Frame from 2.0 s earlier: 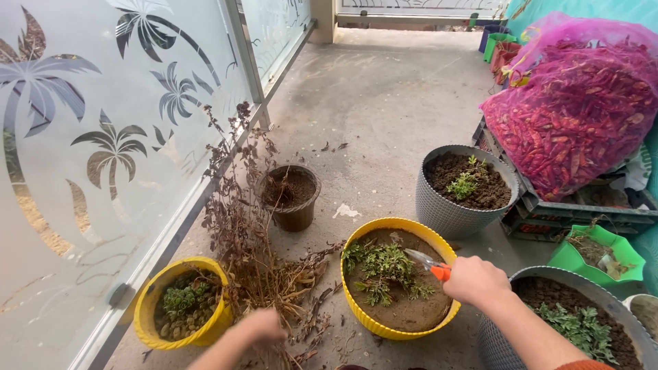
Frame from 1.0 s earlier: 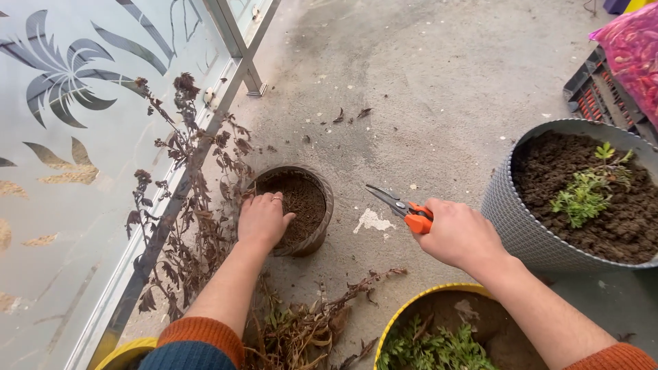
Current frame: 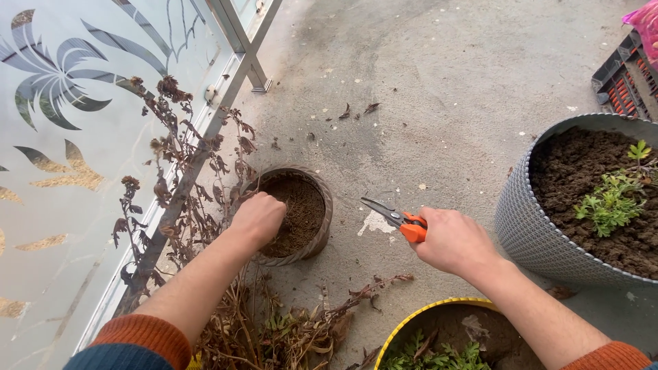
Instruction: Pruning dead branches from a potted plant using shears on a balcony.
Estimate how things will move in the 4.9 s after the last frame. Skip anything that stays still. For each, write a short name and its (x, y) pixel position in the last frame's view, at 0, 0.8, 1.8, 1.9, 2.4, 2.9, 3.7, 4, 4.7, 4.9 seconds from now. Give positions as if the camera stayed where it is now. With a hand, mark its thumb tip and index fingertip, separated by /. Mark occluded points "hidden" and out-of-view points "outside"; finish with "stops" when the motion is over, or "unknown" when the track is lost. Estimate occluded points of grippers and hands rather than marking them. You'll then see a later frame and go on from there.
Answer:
orange-handled pruning shears: (410, 226) (334, 197) (375, 193) (373, 197) (353, 205) (329, 217) (311, 219) stops
clump of dried stems and leaves: (252, 197) (249, 200) (355, 305) (363, 306) stops
left hand: (273, 218)/(271, 223) (282, 223)/(276, 216) (359, 266)/(335, 258) (329, 241)/(319, 234) (297, 229)/(300, 202) (287, 221)/(286, 216) (285, 209)/(286, 207) (284, 208)/(285, 211) (276, 211)/(276, 217) (278, 210)/(280, 215)
right hand: (417, 240)/(423, 234) (327, 211)/(349, 199) (374, 208)/(390, 191) (380, 213)/(384, 191) (366, 223)/(362, 195) (343, 229)/(336, 199) (322, 230)/(325, 207) (324, 231)/(325, 220) (324, 221)/(328, 212) (324, 224)/(327, 222)

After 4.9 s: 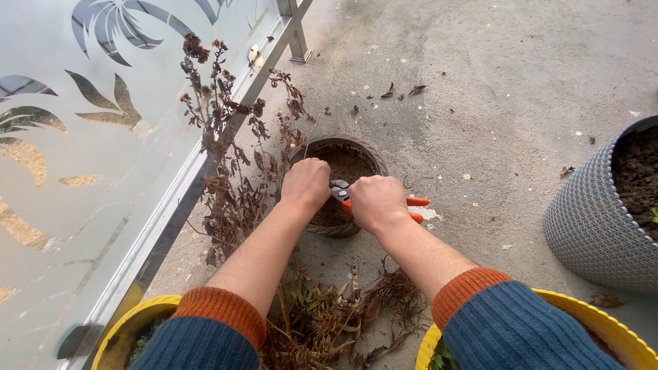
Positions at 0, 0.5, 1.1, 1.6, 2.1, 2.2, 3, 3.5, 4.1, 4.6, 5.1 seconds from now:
orange-handled pruning shears: (351, 198) (388, 177) (471, 195) (462, 201) (464, 204) (463, 204) (483, 214) (558, 250) (645, 359) outside outside
left hand: (316, 180)/(317, 186) (327, 154)/(328, 156) (339, 197)/(339, 168) (319, 195)/(314, 186) (322, 182)/(327, 186) (323, 160)/(330, 162) (392, 217)/(386, 211) (482, 304)/(475, 294) (456, 315)/(458, 312) (487, 318)/(473, 296) (471, 303)/(473, 300)
right hand: (364, 200)/(366, 199) (395, 195)/(404, 191) (474, 210)/(479, 214) (469, 217)/(472, 218) (471, 221)/(476, 218) (471, 221)/(476, 218) (490, 237)/(498, 224) (578, 277)/(580, 242) outside outside outside

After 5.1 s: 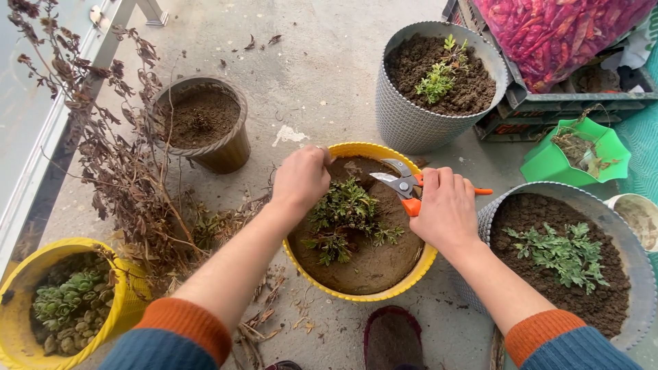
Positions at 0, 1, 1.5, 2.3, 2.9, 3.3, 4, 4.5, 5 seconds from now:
orange-handled pruning shears: (413, 192) (400, 221) (416, 230) (412, 228) stops
left hand: (319, 167)/(322, 166) (350, 201)/(347, 200) (394, 168)/(382, 171) (358, 200)/(354, 204) (256, 178)/(233, 180) (354, 212)/(335, 194) (331, 203)/(329, 197) (277, 192)/(266, 184) (338, 213)/(320, 215)
right hand: (426, 215)/(426, 178) (427, 236)/(413, 212) (445, 246)/(426, 219) (435, 247)/(424, 221) stops

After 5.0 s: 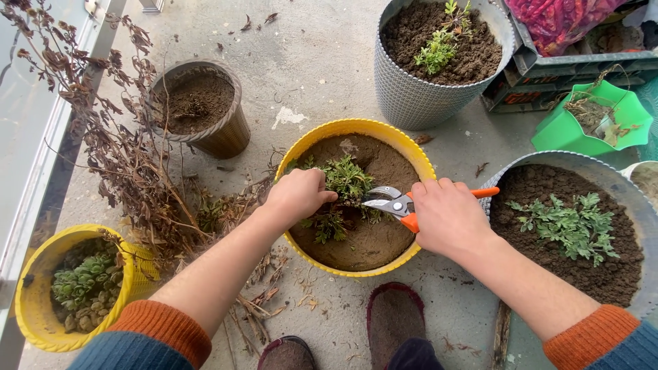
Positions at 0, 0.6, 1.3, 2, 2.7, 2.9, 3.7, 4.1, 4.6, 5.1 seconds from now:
orange-handled pruning shears: (409, 210) (408, 210) (429, 196) (424, 194) (423, 195) (424, 195) (425, 193) (425, 192) (453, 140) (450, 158)
left hand: (336, 195)/(318, 198) (351, 198)/(328, 196) (325, 174)/(321, 168) (349, 222)/(350, 216) (312, 201)/(309, 204) (236, 182)/(236, 182) (316, 176)/(314, 178) (245, 141)/(243, 126) (364, 167)/(354, 154) (354, 159)/(353, 158)
right hand: (438, 226)/(424, 202) (434, 226)/(422, 202) (449, 219)/(437, 185) (443, 212)/(432, 175) (439, 213)/(430, 175) (438, 214)/(430, 177) (441, 214)/(431, 174) (442, 213)/(431, 174) (430, 151)/(456, 129) (432, 145)/(434, 156)

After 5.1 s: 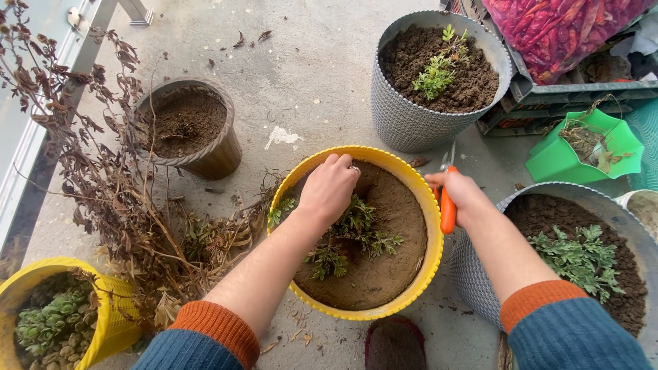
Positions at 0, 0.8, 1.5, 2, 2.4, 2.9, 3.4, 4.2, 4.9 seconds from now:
orange-handled pruning shears: (448, 185) (438, 275) (435, 278) hidden hidden hidden hidden hidden hidden
left hand: (350, 185)/(348, 184) (351, 186)/(344, 186) (239, 132)/(237, 125) (280, 157)/(282, 149) (294, 156)/(298, 161) (241, 167)/(259, 167) (238, 169)/(254, 171) (243, 170)/(259, 171) (249, 168)/(265, 169)
right hand: (430, 172)/(432, 183) (421, 195)/(430, 190) (353, 179)/(353, 172) (345, 176)/(347, 170) (393, 147)/(390, 141) (292, 219)/(290, 197) (297, 208)/(297, 199) (349, 179)/(350, 164) (294, 212)/(295, 200)

